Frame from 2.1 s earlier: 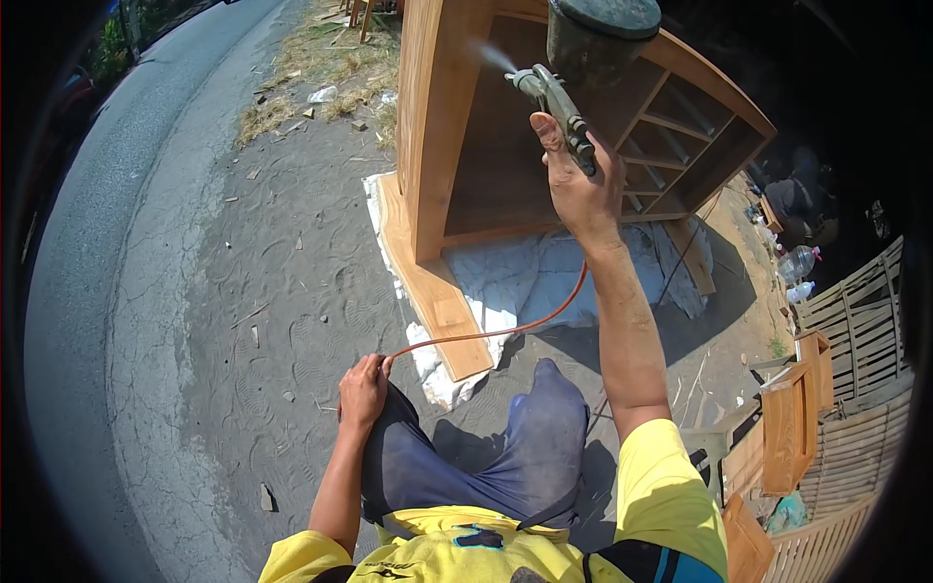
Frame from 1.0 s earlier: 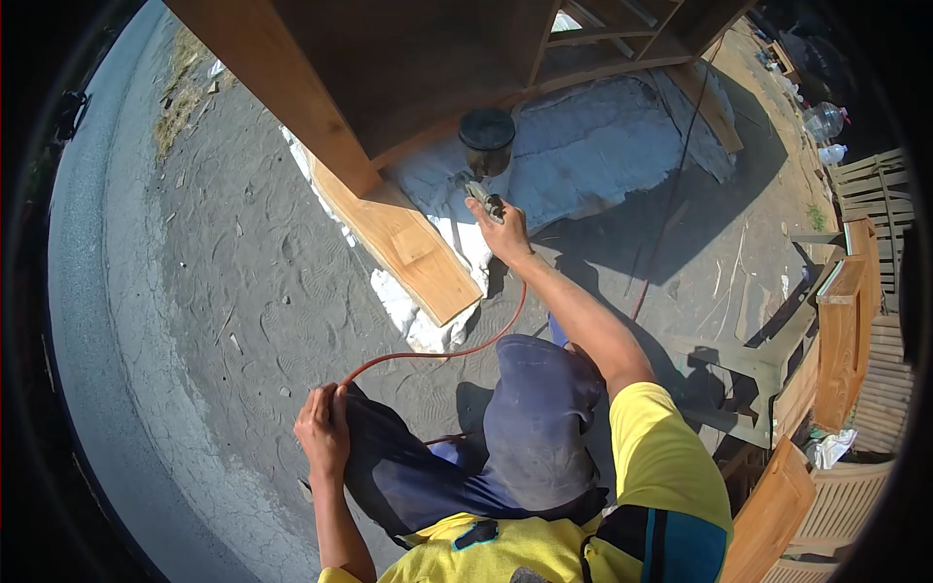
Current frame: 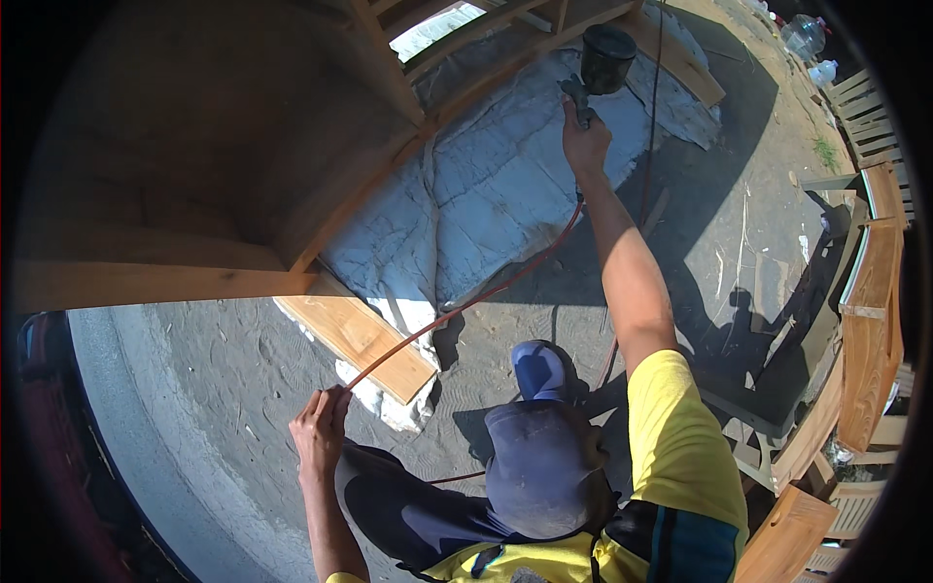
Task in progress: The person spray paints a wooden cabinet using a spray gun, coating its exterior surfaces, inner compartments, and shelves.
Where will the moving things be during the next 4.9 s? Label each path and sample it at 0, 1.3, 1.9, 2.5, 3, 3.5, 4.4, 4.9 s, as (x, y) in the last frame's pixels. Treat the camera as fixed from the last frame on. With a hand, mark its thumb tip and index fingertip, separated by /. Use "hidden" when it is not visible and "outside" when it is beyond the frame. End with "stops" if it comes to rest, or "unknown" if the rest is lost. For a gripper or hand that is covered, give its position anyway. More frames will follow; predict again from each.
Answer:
metal spray gun with paint cup: (592, 82) (587, 33) (601, 62) (491, 161) (366, 251) (354, 254) (332, 253) (376, 226)
red air hose: (469, 303) (528, 285) (519, 279) (448, 359) (424, 394) (410, 421) (398, 404) (436, 390)
left hand: (344, 395)/(337, 391) (394, 394)/(386, 393) (386, 382)/(380, 381) (342, 409)/(338, 410) (347, 437)/(342, 437) (334, 471)/(329, 472) (327, 468)/(322, 470) (328, 453)/(325, 453)
right hand: (563, 101)/(571, 119) (566, 51)/(578, 60) (579, 78)/(588, 95) (481, 201)/(487, 206) (378, 289)/(401, 286) (361, 302)/(377, 291) (340, 288)/(356, 287) (381, 266)/(399, 268)

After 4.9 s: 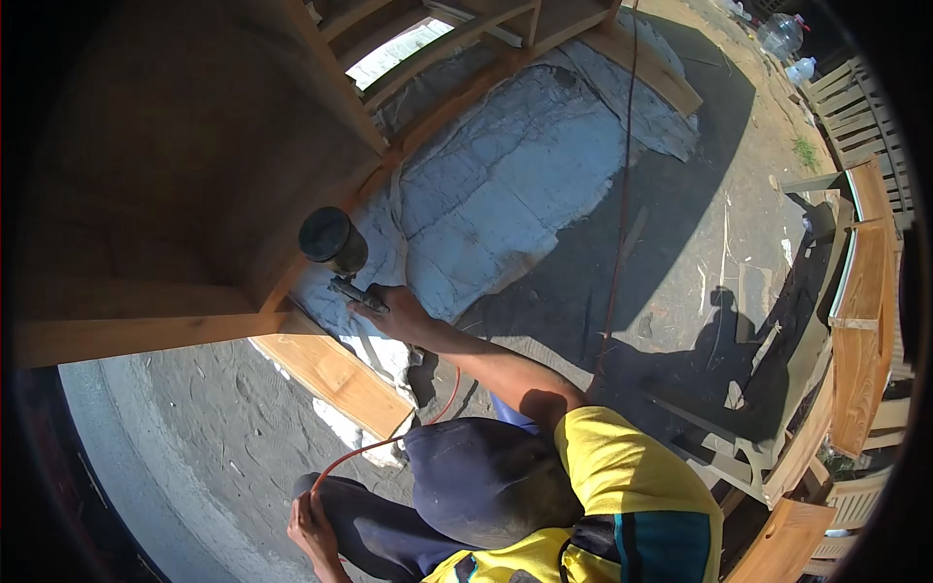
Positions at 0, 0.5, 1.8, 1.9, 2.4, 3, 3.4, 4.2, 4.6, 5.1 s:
metal spray gun with paint cup: (344, 265) (580, 103) (604, 64) (610, 55) (659, 33) (635, 65) (592, 82) (628, 16) (635, 4) (604, 33)
red air hose: (415, 429) (470, 371) (589, 238) (586, 195) (623, 129) (627, 148) (624, 166) (640, 129) (631, 105) (635, 139)
left hand: (311, 496)/(309, 496) (320, 492)/(316, 489) (325, 300)/(344, 284) (375, 224)/(391, 209) (510, 136)/(514, 123) (518, 129)/(520, 116) (526, 135)/(527, 120) (539, 133)/(539, 113) (531, 126)/(528, 109) (531, 119)/(527, 106)
right hand: (351, 308)/(369, 307) (550, 128)/(552, 150) (593, 78)/(598, 97) (605, 70)/(608, 85) (642, 38)/(640, 51) (622, 77)/(620, 84) (593, 105)/(592, 111) (623, 30)/(629, 44) (624, 17)/(636, 33) (604, 50)/(605, 61)

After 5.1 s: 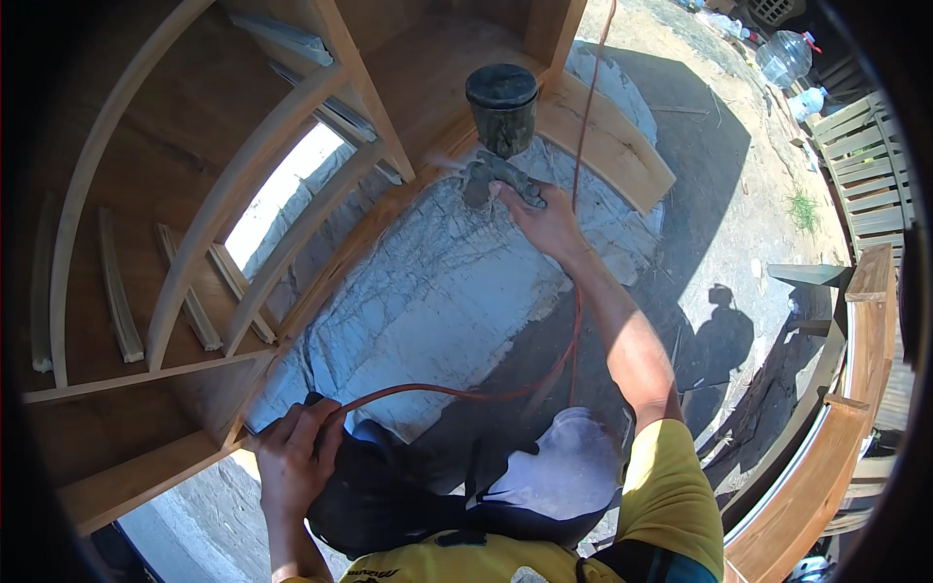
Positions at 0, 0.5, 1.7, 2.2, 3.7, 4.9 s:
metal spray gun with paint cup: (503, 150) (495, 190) hidden (517, 124) (454, 231) hidden
red air hose: (481, 395) (480, 414) (516, 376) (491, 446) (341, 439) hidden
left hand: (338, 416)/(329, 407) (343, 412)/(335, 401) (357, 457)/(346, 447) (354, 461)/(344, 453) (286, 449)/(277, 441) outside
right hand: (496, 190)/(507, 190) (485, 242)/(495, 235) unknown

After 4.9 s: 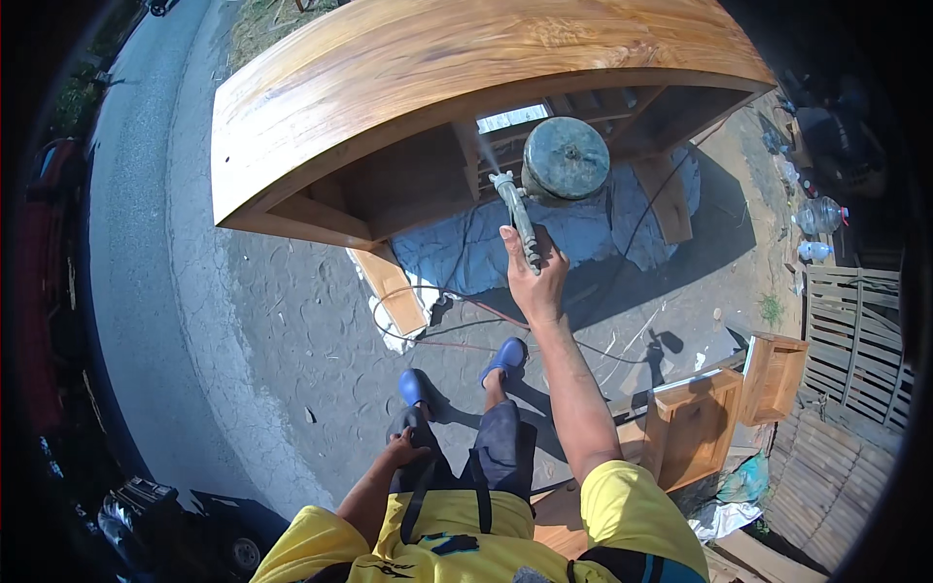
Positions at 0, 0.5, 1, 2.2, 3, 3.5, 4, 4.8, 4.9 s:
metal spray gun with paint cup: (539, 189) (522, 212) (508, 229) (589, 179) (673, 154) (383, 200) (315, 267) (625, 179) (652, 172)
red air hose: (488, 310) (454, 265) (462, 265) (510, 289) (562, 300) (367, 318) (388, 317) (537, 264) (549, 267)
left hand: (430, 451)/(408, 426) (414, 460)/(398, 435) (412, 463)/(395, 447) (413, 452)/(397, 435) (400, 446)/(392, 442) (376, 450)/(370, 444) (373, 450)/(370, 446) (426, 466)/(401, 446) (425, 465)/(402, 449)
right hand: (504, 229)/(517, 242) (492, 229)/(498, 241) (491, 245)/(498, 255) (544, 210)/(546, 219) (634, 187)/(627, 212) (361, 266)/(411, 272) (299, 317)/(322, 309) (592, 194)/(589, 217) (620, 184)/(614, 210)

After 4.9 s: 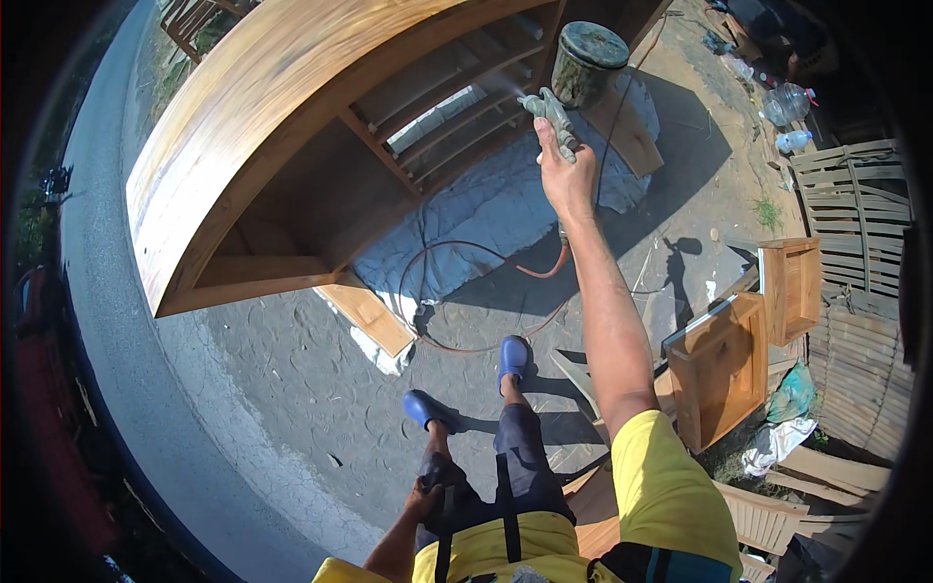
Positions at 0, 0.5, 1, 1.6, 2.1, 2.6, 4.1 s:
metal spray gun with paint cup: (570, 95) (577, 50) (433, 112) (544, 59) (605, 73) (544, 128) (524, 110)
red air hose: (484, 249) (503, 241) (453, 246) (477, 244) (501, 221) (477, 231) (473, 247)
left hand: (443, 488)/(418, 476) (465, 476)/(427, 463) (468, 480)/(430, 456) (462, 475)/(424, 450) (451, 470)/(416, 448) (455, 471)/(420, 453) (457, 476)/(425, 457)
right hand: (533, 122)/(541, 156) (554, 75)/(570, 98) (421, 157)/(449, 168) (516, 89)/(536, 115) (566, 90)/(576, 116) (515, 165)/(522, 184) (502, 136)/(522, 153)

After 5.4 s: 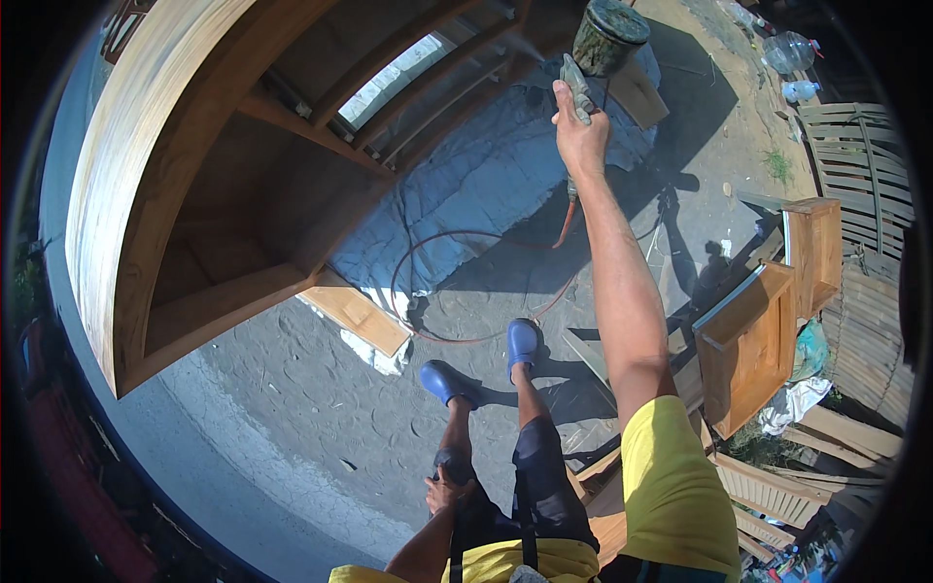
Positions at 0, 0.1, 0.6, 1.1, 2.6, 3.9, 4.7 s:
metal spray gun with paint cup: (593, 64) (606, 59) (543, 86) (432, 156) (440, 167) (528, 98) (595, 47)
red air hose: (488, 235) (493, 229) (473, 230) (430, 236) (451, 264) (469, 242) (476, 256)
left hand: (476, 484)/(438, 464) (477, 484)/(437, 464) (478, 486)/(439, 468) (476, 485)/(438, 467) (384, 355)/(354, 343) (374, 369)/(342, 363) (378, 352)/(346, 345)
right hand: (555, 82)/(554, 107) (565, 73)/(568, 98) (522, 120)/(535, 134) (435, 196)/(453, 202) (433, 208)/(445, 198) (509, 117)/(523, 119) (549, 76)/(565, 84)

